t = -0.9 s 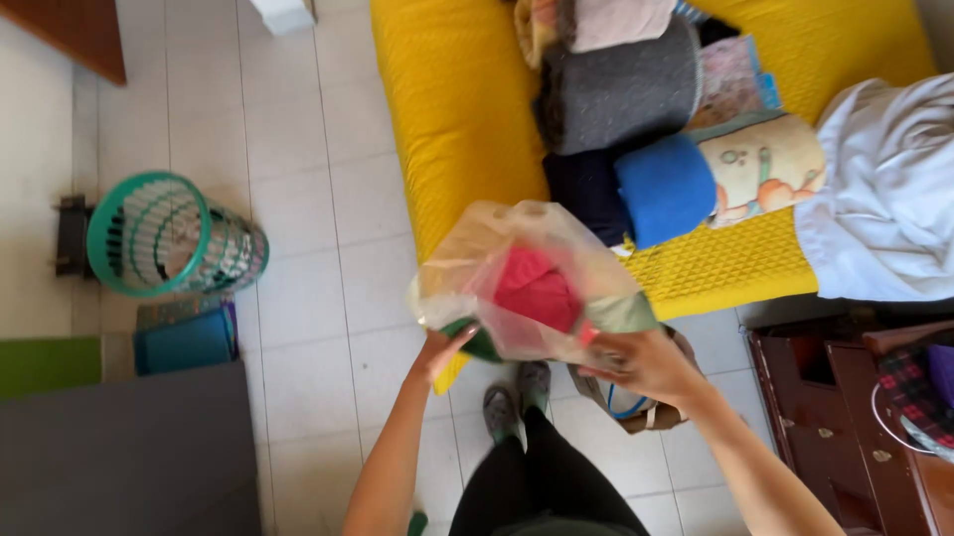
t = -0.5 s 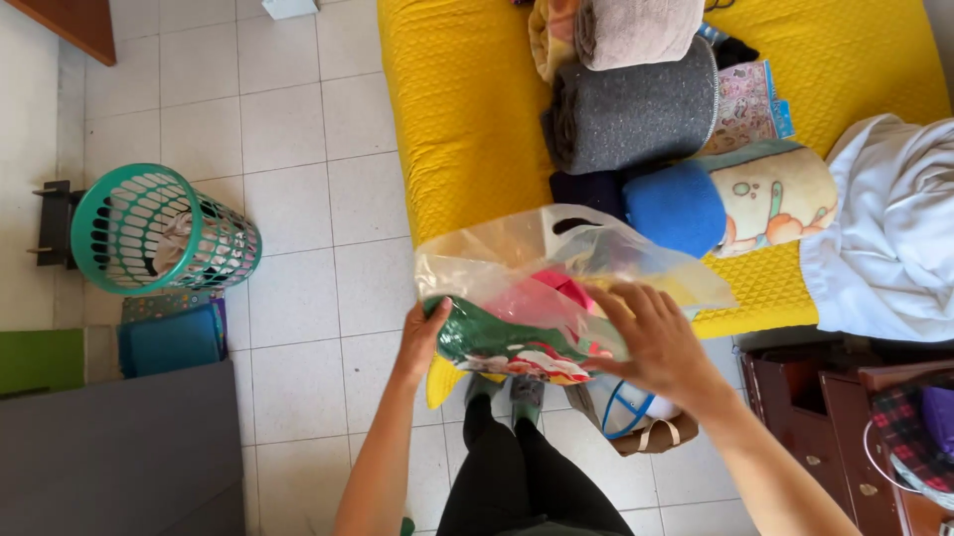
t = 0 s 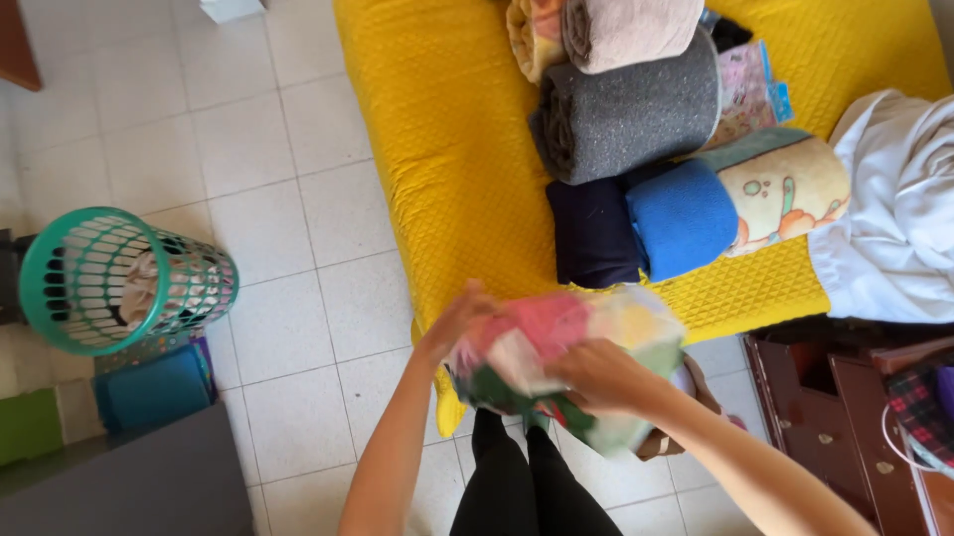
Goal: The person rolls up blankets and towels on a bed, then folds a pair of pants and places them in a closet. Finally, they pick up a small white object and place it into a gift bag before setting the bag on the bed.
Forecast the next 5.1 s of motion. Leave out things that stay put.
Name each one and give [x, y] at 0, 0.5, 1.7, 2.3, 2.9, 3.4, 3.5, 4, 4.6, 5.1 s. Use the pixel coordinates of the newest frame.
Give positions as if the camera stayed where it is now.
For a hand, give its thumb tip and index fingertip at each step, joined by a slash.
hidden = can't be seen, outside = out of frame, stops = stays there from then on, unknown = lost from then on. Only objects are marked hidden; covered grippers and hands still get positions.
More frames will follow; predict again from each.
green Christmas plastic gift bag: [566, 365] [539, 323] [550, 348] [538, 380] [628, 374] [650, 361] [649, 359] [643, 345] stops
pet cone with blue trim: [645, 429] [645, 429] [645, 429] [645, 429] [645, 429] [645, 429] [645, 429] [815, 474] [775, 330] [775, 330]
left hand: [479, 298]/[505, 321] [471, 291]/[504, 308] [606, 357]/[608, 328] [577, 339]/[562, 348] [618, 310]/[601, 305] [673, 419]/[699, 391] [678, 422]/[701, 397] [677, 454]/[698, 430] [678, 470]/[694, 454] [635, 475]/[634, 445]
right hand: [571, 396]/[552, 382] [533, 248]/[542, 238] [628, 356]/[633, 352] [542, 425]/[531, 414] [644, 422]/[660, 425] [629, 451]/[665, 451] [630, 454]/[659, 450] [820, 515]/[811, 504] [753, 396]/[763, 392] [634, 471]/[681, 475]

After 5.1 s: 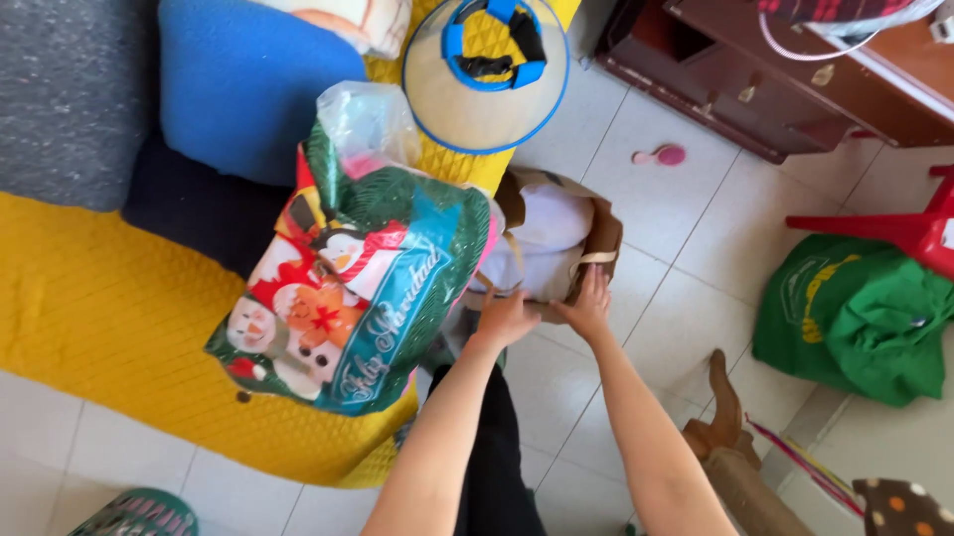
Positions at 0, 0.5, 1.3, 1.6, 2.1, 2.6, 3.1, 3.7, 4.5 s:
green Christmas plastic gift bag: [353, 275] [353, 275] [353, 275] [353, 275] [353, 275] [353, 275] [353, 275] [363, 250] outside
brown paper bag with linens: [544, 246] [545, 246] outside outside outside outside outside stops
left hand: [539, 321]/[522, 289] [534, 300]/[516, 286] outside unknown
right hand: [553, 302]/[593, 262] [627, 306]/[620, 316] outside unknown

